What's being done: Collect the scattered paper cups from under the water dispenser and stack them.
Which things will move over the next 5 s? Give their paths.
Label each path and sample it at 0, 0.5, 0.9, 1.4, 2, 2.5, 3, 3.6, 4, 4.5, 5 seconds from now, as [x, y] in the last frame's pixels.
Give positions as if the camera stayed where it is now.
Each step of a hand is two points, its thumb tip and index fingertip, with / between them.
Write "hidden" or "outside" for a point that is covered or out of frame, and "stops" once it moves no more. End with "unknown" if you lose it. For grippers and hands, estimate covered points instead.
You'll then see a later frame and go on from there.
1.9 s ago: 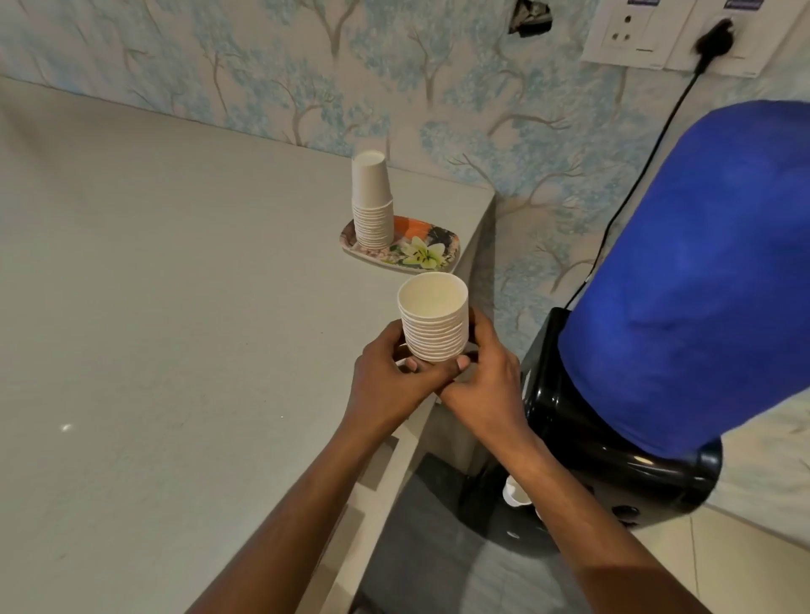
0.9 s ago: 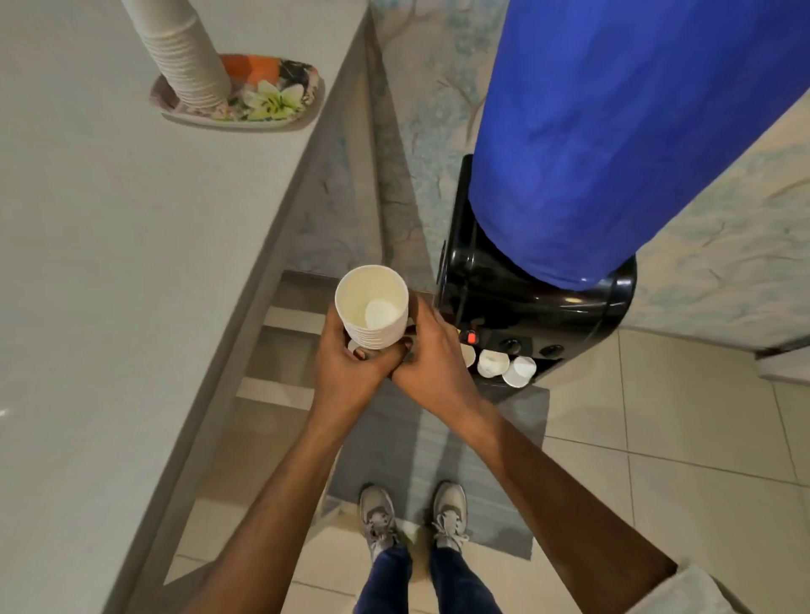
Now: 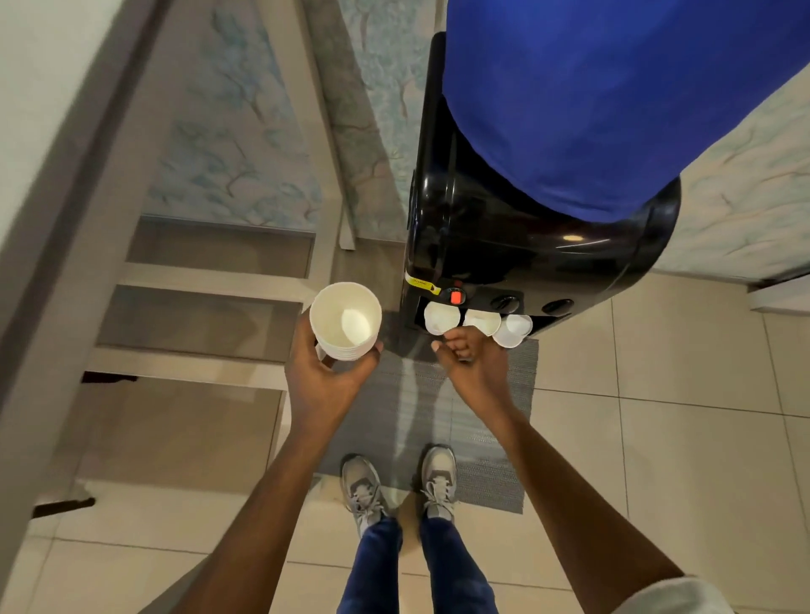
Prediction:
stack of white paper cups: [346, 324] [359, 346] [354, 351] [348, 351] [351, 353] [372, 350] [365, 364] [360, 346] [372, 345] [378, 354] [377, 363]
white paper cup: [442, 318] [442, 318] [438, 316] [436, 330] [381, 342] [385, 346] [374, 361] hidden hidden hidden hidden
white paper cup: [482, 322] [482, 322] [482, 322] [482, 322] [482, 322] [482, 322] [478, 322] [412, 331] [386, 340] [391, 350] [390, 360]
left hand: [382, 349]/[328, 299] [378, 371]/[340, 325] [371, 380]/[337, 331] [365, 380]/[332, 332] [371, 380]/[348, 329] [383, 378]/[355, 327] [375, 393]/[350, 342] [370, 374]/[349, 325] [380, 373]/[358, 323] [384, 383]/[360, 332] [383, 393]/[359, 341]
right hand: [435, 346]/[444, 340] [448, 323]/[447, 334] [441, 335]/[435, 340] [456, 348]/[452, 342] [410, 332]/[401, 322] [466, 330]/[458, 345] [470, 339]/[476, 334] [432, 336]/[428, 322] [404, 329]/[401, 311] [489, 339]/[528, 334] [498, 327]/[523, 320]

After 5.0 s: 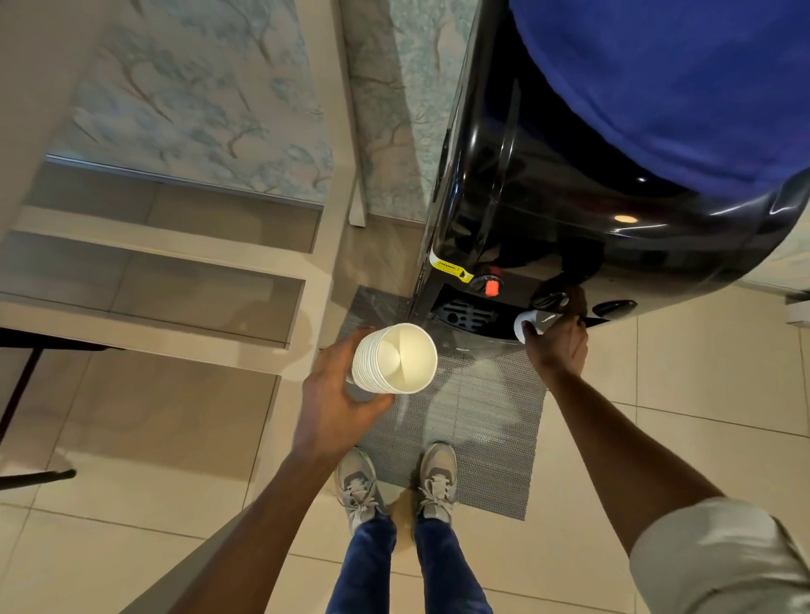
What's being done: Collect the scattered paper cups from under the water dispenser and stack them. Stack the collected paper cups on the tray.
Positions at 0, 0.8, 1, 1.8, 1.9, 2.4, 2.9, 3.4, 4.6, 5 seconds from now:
stack of white paper cups: [389, 361] [364, 344] [365, 345] [354, 326] [352, 320] [356, 293] [363, 160] hidden hidden hidden
white paper cup: [405, 358] [379, 339] hidden hidden hidden hidden hidden hidden hidden hidden
white paper cup: [534, 325] [468, 286] [419, 288] [399, 295] [401, 284] [386, 261] outside hidden hidden hidden
left hand: [394, 397]/[369, 333] [377, 382]/[338, 317] [383, 383]/[349, 317] [397, 357]/[342, 278] [402, 352]/[341, 269] [406, 331]/[338, 243] [434, 258]/[291, 52] unknown
right hand: [528, 326]/[558, 320] [497, 321]/[510, 289] [431, 348]/[480, 301] [365, 357]/[415, 243] [365, 348]/[417, 227] [350, 305]/[395, 171] [464, 48]/[425, 20] [217, 97]/outside unknown

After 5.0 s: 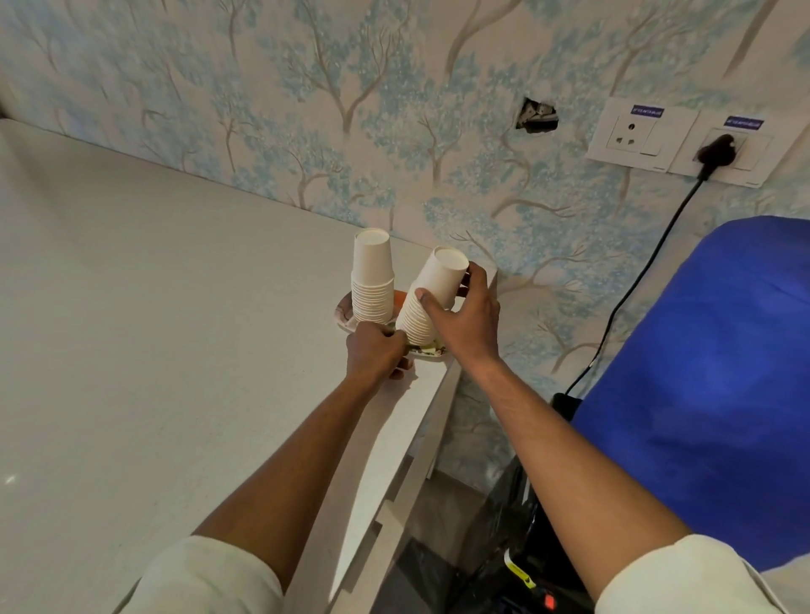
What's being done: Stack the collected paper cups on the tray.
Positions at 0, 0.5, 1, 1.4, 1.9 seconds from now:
right hand: [420, 292]/[457, 265] [407, 305]/[446, 286] [413, 330]/[436, 315] [421, 340]/[437, 317] [430, 346]/[441, 331]

